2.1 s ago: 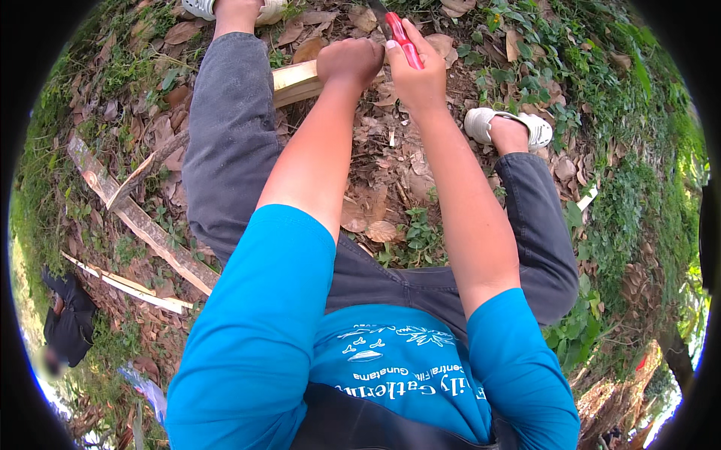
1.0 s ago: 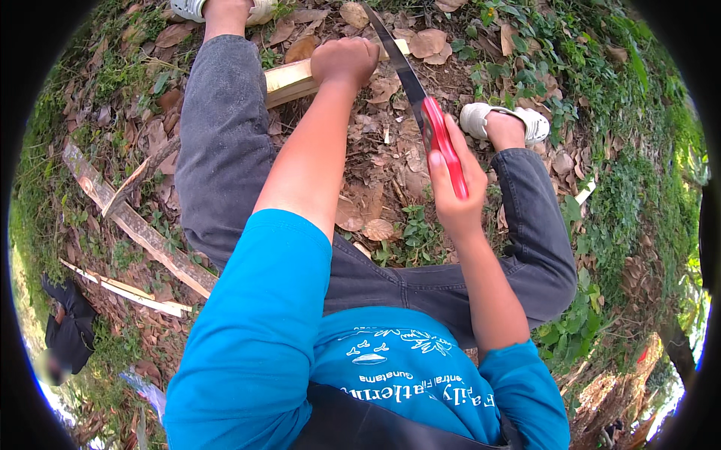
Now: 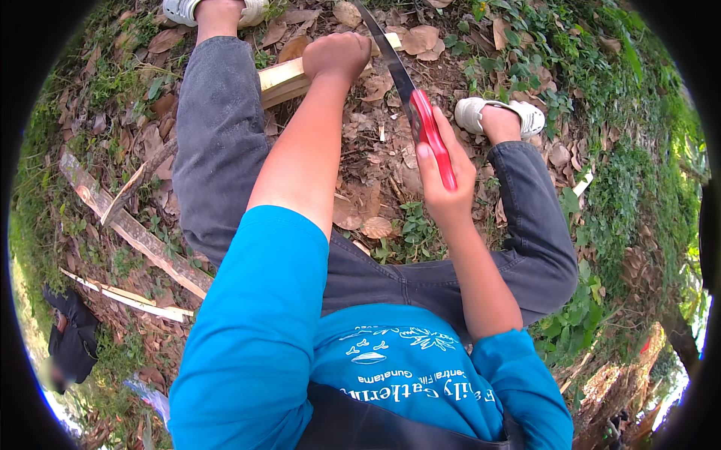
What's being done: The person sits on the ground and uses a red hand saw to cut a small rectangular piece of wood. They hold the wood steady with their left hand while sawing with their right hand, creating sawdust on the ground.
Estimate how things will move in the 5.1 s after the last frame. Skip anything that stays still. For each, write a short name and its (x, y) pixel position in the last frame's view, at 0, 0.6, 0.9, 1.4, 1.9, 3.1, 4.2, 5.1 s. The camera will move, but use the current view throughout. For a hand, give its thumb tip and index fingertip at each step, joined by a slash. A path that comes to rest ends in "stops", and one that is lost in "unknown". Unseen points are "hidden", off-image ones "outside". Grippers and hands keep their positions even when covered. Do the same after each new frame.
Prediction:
red-handled hand saw: (415, 98) (407, 75) (415, 92) (445, 167) (417, 111) (413, 89) (383, 12) (436, 138)
right hand: (422, 146)/(439, 108) (412, 122)/(427, 87) (422, 138)/(437, 100) (448, 218)/(465, 178) (424, 165)/(440, 125) (420, 133)/(434, 96) (388, 45)/(402, 18) (440, 182)/(455, 143)

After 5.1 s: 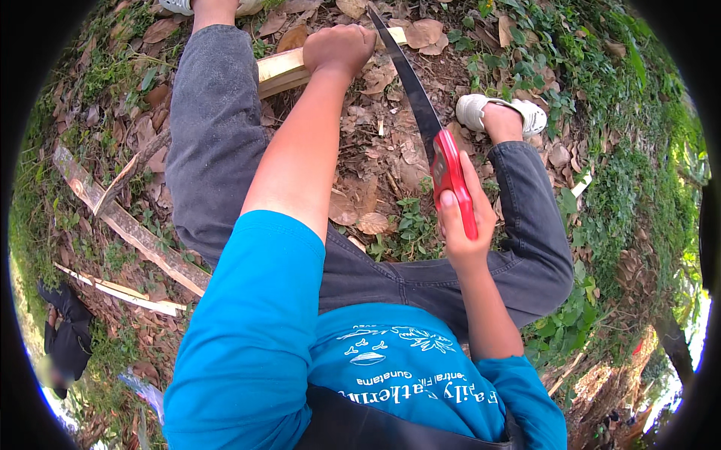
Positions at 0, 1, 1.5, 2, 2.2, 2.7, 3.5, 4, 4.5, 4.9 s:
red-handled hand saw: (439, 136) (397, 7) (430, 133) (437, 137) (422, 105) (443, 141) (398, 69) (432, 45) (415, 52) (441, 102)
left hand: (363, 28)/(351, 42) (374, 31)/(360, 42) (368, 33)/(353, 45) (363, 28)/(350, 42) (363, 28)/(351, 42) (359, 22)/(347, 35) (359, 16)/(345, 25) (355, 12)/(342, 23) (358, 12)/(345, 17) (359, 14)/(345, 17)
right hand: (441, 182)/(459, 143) (395, 47)/(412, 19) (436, 182)/(453, 144) (437, 186)/(455, 147) (429, 152)/(447, 113) (442, 192)/(460, 154) (395, 114)/(416, 81) (440, 89)/(444, 64) (420, 97)/(427, 72) (450, 160)/(460, 127)

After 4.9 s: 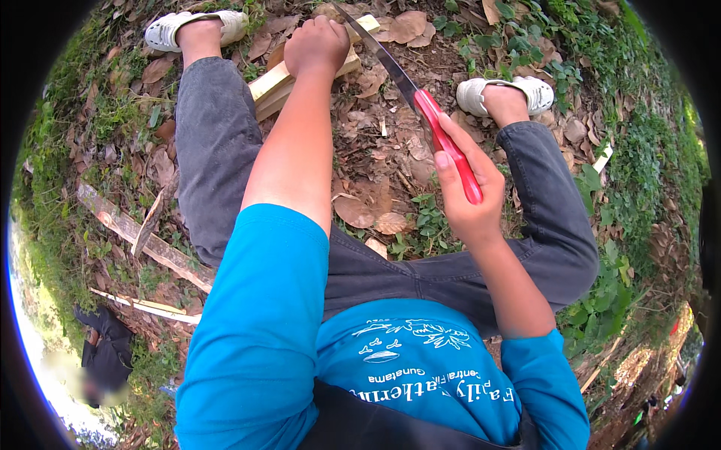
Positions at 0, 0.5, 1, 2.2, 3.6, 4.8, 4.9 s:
red-handled hand saw: (418, 97) (367, 35) (411, 98) (370, 52) (379, 26) (377, 108) (378, 109)
left hand: (333, 22)/(323, 28) (342, 25)/(334, 29) (339, 25)/(331, 33) (329, 17)/(315, 36) (334, 30)/(322, 37) (319, 17)/(313, 23) (319, 17)/(314, 23)
right hand: (438, 155)/(443, 118) (381, 79)/(384, 49) (432, 153)/(437, 113) (374, 110)/(388, 70) (390, 66)/(398, 43) (396, 177)/(411, 131) (394, 178)/(411, 130)

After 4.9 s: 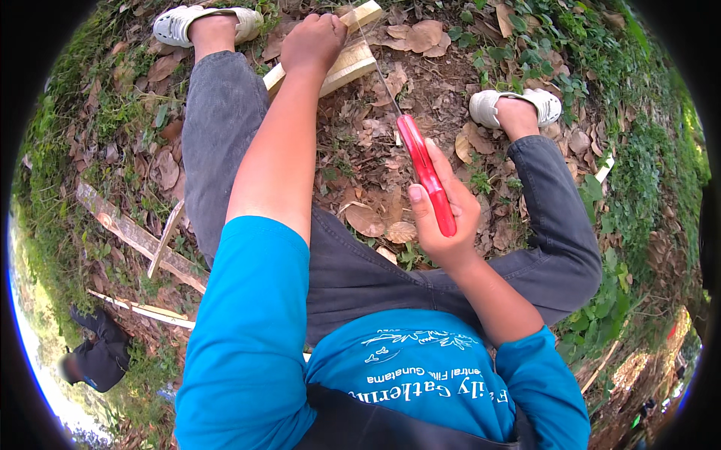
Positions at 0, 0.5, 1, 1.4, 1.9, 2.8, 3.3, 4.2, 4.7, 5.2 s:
red-handled hand saw: (403, 118) (448, 94) (396, 43) (423, 101) (386, 24) (455, 156) (419, 77) (441, 124) (449, 130) (397, 44)
left hand: (337, 20)/(330, 26) (344, 28)/(333, 33) (346, 26)/(334, 37) (346, 20)/(336, 35) (350, 25)/(340, 35) (340, 19)/(330, 33) stops
right hand: (417, 188)/(435, 141) (466, 159)/(477, 118) (409, 87)/(417, 56) (434, 155)/(448, 118) (389, 67)/(404, 38) (458, 206)/(472, 166) (435, 128)/(446, 91) (450, 173)/(464, 130) (456, 178)/(470, 135) (412, 92)/(423, 56)

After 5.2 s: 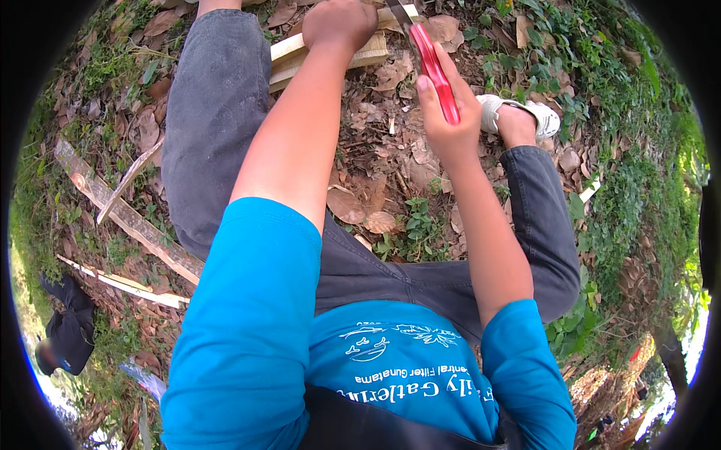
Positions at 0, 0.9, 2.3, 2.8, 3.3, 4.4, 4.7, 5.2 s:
red-handled hand saw: (415, 32) (458, 136) (450, 88) (430, 94) (443, 99) (453, 132) (431, 62) (467, 141)
long thin wood strip: (287, 47) (281, 49) (281, 62) (276, 63) (275, 63) (274, 61) (280, 58) (275, 63)
left hand: (360, 1)/(348, 11) outside/(341, 8) (358, 12)/(345, 18) (358, 20)/(340, 31) (373, 59)/(348, 42) (376, 53)/(350, 19) (369, 57)/(352, 25) (369, 58)/(350, 33)
right hand: (421, 82)/(439, 49) (455, 180)/(476, 141) (454, 152)/(471, 110) (436, 155)/(450, 116) (448, 153)/(463, 117) (458, 193)/(476, 153) (438, 120)/(454, 84) (472, 196)/(490, 155)

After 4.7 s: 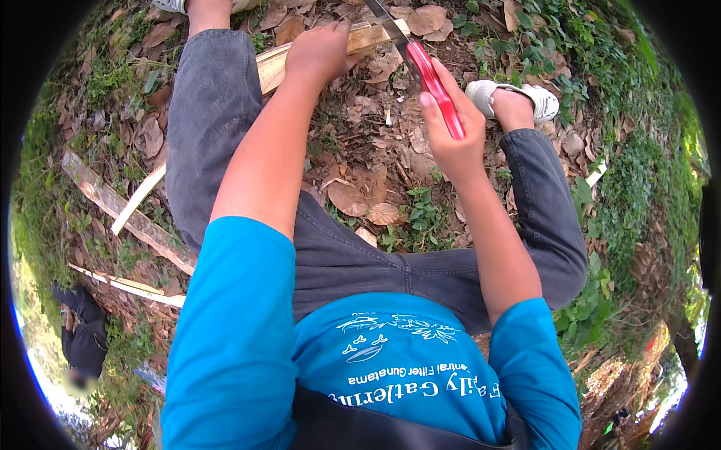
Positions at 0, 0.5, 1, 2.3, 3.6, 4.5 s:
red-handled hand saw: (411, 48) (455, 122) (466, 115) (475, 103) (407, 50) (410, 25)
left hand: (358, 53)/(340, 24) (359, 54)/(339, 32) (370, 56)/(344, 23) (358, 47)/(328, 39) (357, 36)/(325, 26) (360, 36)/(331, 28)
right hand: (424, 104)/(437, 67) (465, 175)/(479, 133) (483, 171)/(493, 134) (484, 165)/(496, 123) (418, 101)/(427, 69) (424, 77)/(435, 44)

